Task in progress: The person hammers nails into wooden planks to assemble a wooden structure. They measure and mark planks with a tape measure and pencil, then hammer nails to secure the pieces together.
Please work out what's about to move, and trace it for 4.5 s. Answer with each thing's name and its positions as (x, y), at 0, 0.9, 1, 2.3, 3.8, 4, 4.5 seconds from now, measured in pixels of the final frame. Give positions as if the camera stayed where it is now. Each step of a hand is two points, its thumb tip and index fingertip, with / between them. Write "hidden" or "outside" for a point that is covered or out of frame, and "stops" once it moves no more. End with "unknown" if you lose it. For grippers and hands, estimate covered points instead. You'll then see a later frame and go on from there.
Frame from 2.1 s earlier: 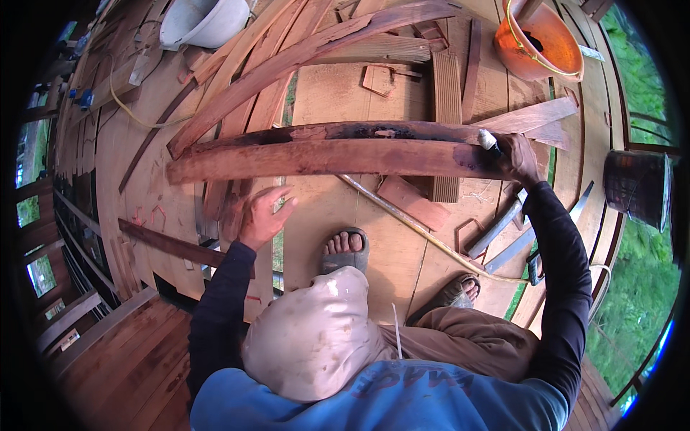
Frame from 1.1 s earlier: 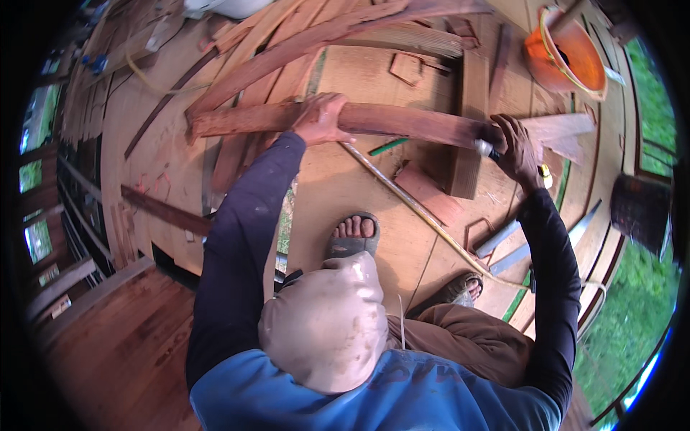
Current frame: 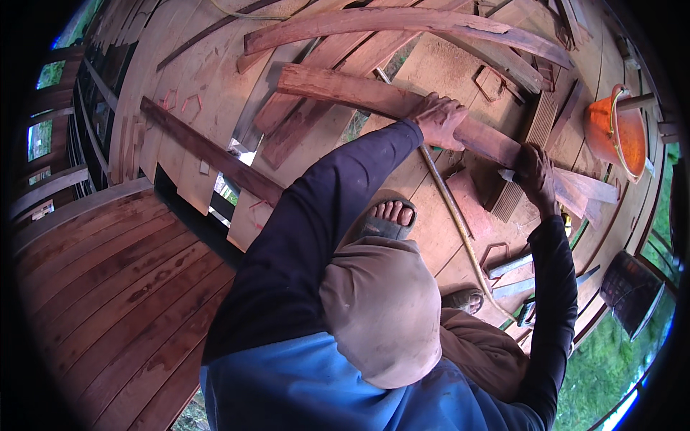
reddish wooden planks with a dark knot (stacked pair): (415, 109) (416, 113) (416, 112) (439, 80) (418, 132) (420, 132) (434, 107)
left hand: (460, 148)/(459, 117) (426, 139)/(432, 101) (417, 136)/(423, 98) (418, 127)/(423, 78) (383, 125)/(387, 87) (409, 136)/(423, 96) (488, 161)/(498, 131)
right hand: (508, 172)/(526, 144) (496, 172)/(505, 128) (491, 170)/(500, 124) (448, 142)/(467, 101) (526, 131)/(531, 115) (566, 177)/(572, 169) (559, 246)/(570, 236)

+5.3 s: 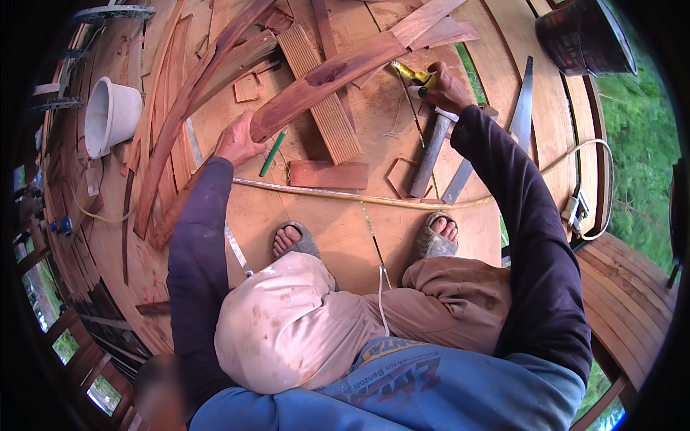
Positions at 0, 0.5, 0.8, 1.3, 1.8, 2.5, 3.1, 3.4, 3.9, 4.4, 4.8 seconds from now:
reddish wooden planks with a dark knot (stacked pair): (264, 121) (262, 136) (257, 138) (261, 142) (261, 142) (261, 142) (261, 142) (261, 142) (273, 123) (273, 126) (260, 144)
yellow and black tape measure: (424, 82) (448, 75) (377, 77) (325, 130) (332, 108) (314, 110) (387, 69) (405, 56) (421, 49) stops
left hand: (264, 145)/(256, 119) (255, 158)/(246, 133) (272, 136)/(255, 114) (214, 158)/(219, 160) (165, 239)/(171, 236) (172, 225)/(181, 227) (178, 202)/(177, 210) (255, 126)/(247, 119) (303, 124)/(285, 92) (304, 122)/(285, 94) (312, 122)/(290, 95)
right hand: (414, 89)/(433, 70) (464, 68)/(441, 62) (381, 72)/(367, 64) (334, 148)/(306, 116) (340, 119)/(316, 102) (319, 123)/(294, 102) (389, 78)/(364, 59) (409, 64)/(384, 45) (428, 58)/(405, 40) stops

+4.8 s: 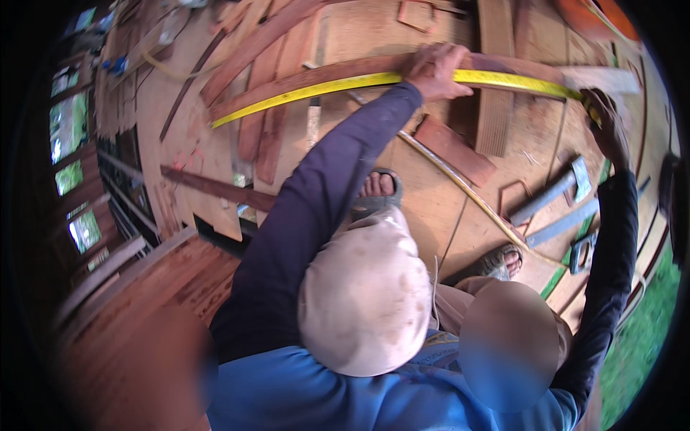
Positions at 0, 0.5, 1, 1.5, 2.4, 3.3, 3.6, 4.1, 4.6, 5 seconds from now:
reddish wooden planks with a dark knot (stacked pair): (372, 69) (385, 59) (378, 64) (379, 63) (377, 64) (382, 60) (377, 63) (373, 60) (358, 58) (353, 57)
yellow and black tape measure: (590, 106) (588, 105) (582, 104) (578, 113) (576, 106) (523, 121) stops
green pencil: (409, 98) (409, 98) (409, 98) (409, 98) (409, 98) (409, 98) (414, 100) (421, 104) (428, 113) hidden
left hand: (471, 93)/(464, 53) (476, 93)/(469, 54) (475, 75)/(462, 49) (472, 76)/(459, 49) (469, 75)/(462, 49) (458, 72)/(467, 45) (463, 71)/(460, 52) (447, 72)/(446, 65) stops
right hand: (595, 119)/(587, 90) (597, 117)/(588, 90) (579, 113)/(575, 85) (563, 116)/(575, 84) (559, 114)/(578, 79) (422, 129)/(416, 111) (417, 127)/(413, 111) (426, 124)/(440, 113) (439, 130)/(444, 116) (504, 74)/(495, 61)

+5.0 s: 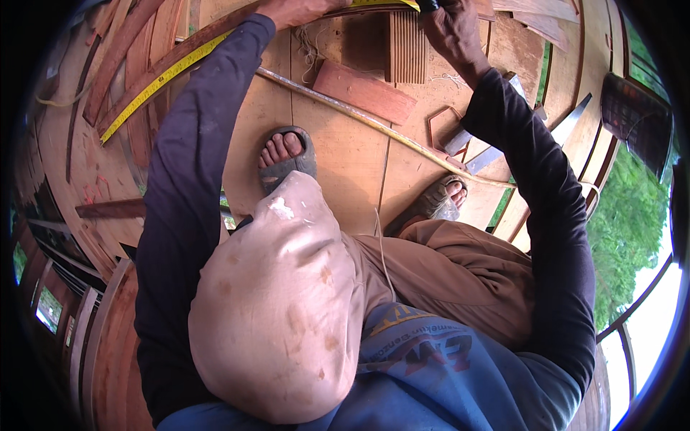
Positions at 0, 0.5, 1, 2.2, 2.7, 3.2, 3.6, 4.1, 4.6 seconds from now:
reddish wooden planks with a dark knot (stacked pair): (239, 18) (232, 21) (226, 24) (220, 26) (221, 26) (235, 21) (257, 7) (268, 15) (268, 15)
yellow and black tape measure: (429, 5) (429, 5) (429, 5) (429, 5) (429, 5) (429, 5) (453, 36) (459, 49) (400, 143)
green pencil: hidden hidden hidden hidden hidden (480, 33) (475, 42) (476, 54) (420, 132)
left hand: (348, 2)/outside (344, 0)/outside (342, 0)/outside outside outside (343, 1)/outside (348, 1)/outside (343, 19)/(334, 11) (330, 124)/(321, 118)
right hand: outside outside outside (371, 2)/outside (374, 2)/outside (450, 7)/outside (447, 43)/(467, 17) (453, 54)/(457, 34) (410, 140)/(399, 122)

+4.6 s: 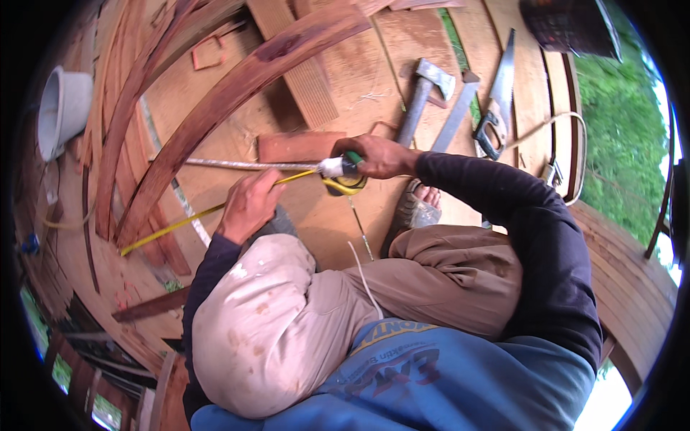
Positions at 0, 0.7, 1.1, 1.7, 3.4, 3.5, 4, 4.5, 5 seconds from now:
yellow and black tape measure: (343, 176) (335, 192) stops
green pencil: (353, 158) (339, 179) (351, 182) (468, 105) (367, 63) (370, 65) (289, 129) (295, 114) (279, 94)
steel try square: (455, 116) (455, 116) (455, 116) (452, 122) (288, 57) (277, 47) (192, 93) (224, 79) (224, 70)
left hand: (279, 186)/(271, 183) (293, 202)/(288, 198) (309, 193)/(307, 186) (321, 193)/(314, 178) (286, 105)/(285, 85) (265, 89)/(266, 77) (194, 75)/(202, 82) (243, 118)/(210, 85) (257, 124)/(232, 75)
right hand: (350, 169)/(338, 159) (337, 185)/(329, 177) (343, 183)/(336, 172) (461, 97)/(470, 99) (337, 67)/(322, 70) (340, 70)/(324, 76) (267, 143)/(262, 138) (275, 119)/(268, 119) (266, 103)/(261, 100)

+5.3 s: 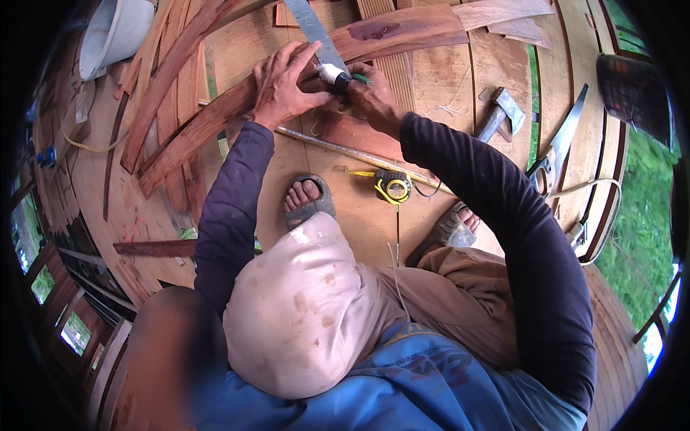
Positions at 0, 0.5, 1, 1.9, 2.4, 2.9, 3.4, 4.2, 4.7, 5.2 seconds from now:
green pencil: (358, 78) (357, 78) (355, 78) (356, 76) (393, 26) (367, 24) (356, 25) (348, 29) (344, 28) (341, 28)
right hand: (340, 78)/(337, 75) (343, 82)/(334, 77) (340, 84)/(331, 77) (339, 79)/(335, 75) (361, 33)/(356, 35) (350, 37)/(345, 28) (346, 39)/(339, 26) stops

